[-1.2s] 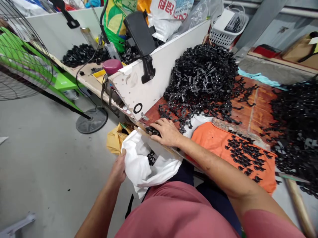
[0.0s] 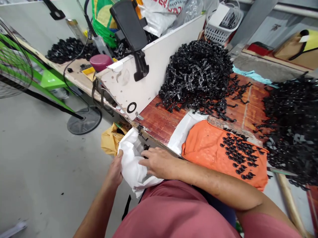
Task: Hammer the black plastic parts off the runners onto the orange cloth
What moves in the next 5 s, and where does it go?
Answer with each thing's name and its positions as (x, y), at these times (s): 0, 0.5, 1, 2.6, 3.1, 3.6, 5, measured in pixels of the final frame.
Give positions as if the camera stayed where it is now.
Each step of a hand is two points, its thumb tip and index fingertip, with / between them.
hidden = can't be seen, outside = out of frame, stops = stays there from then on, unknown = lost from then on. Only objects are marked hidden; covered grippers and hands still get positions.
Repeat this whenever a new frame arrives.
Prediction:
white woven sack: (134, 165) (142, 164) (142, 163) (137, 166) (141, 165) stops
left hand: (124, 150)/(130, 148) (126, 152)/(130, 150) (126, 151)/(130, 149) (127, 150)/(130, 149) (127, 151)/(131, 149) (129, 149)/(132, 149) (131, 150)/(133, 148)
right hand: (145, 173)/(141, 164) (179, 78)/(192, 59) (179, 103)/(177, 100) (150, 149)/(144, 147) (174, 121)/(175, 111) (173, 126)/(172, 120) (183, 111)/(184, 107)

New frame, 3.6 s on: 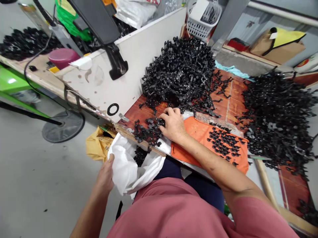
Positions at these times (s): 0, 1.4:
right hand: (161, 125)/(159, 120) (170, 110)/(171, 105)

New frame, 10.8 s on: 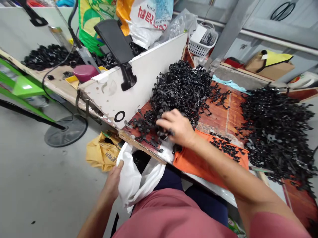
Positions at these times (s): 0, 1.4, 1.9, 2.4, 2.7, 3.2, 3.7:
white woven sack: (137, 178) (131, 183) (130, 179) (129, 176) (135, 178) stops
right hand: (164, 129)/(157, 125) (137, 177)/(136, 173) (137, 145)/(136, 137) (135, 190)/(134, 189) (193, 133)/(189, 116) (156, 152)/(154, 146) (151, 164)/(146, 162)

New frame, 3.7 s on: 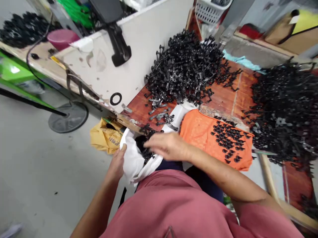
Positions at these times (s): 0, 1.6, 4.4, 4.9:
white woven sack: (137, 160) (139, 161) (130, 163) (126, 163)
left hand: (127, 144)/(130, 143) (128, 145)/(130, 144) (117, 144)/(121, 143) (115, 139)/(120, 139)
right hand: (152, 147)/(147, 145) (165, 165)/(159, 156) (131, 160)/(131, 158) (123, 164)/(122, 162)

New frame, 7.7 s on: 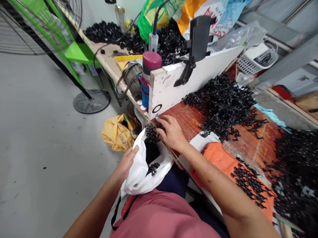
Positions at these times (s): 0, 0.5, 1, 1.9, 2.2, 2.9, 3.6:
right hand: (159, 130)/(159, 121) (153, 140)/(150, 136) (156, 138)/(154, 138) (155, 135)/(155, 137) (156, 121)/(155, 123) (138, 119)/(136, 120) (146, 132)/(148, 133)

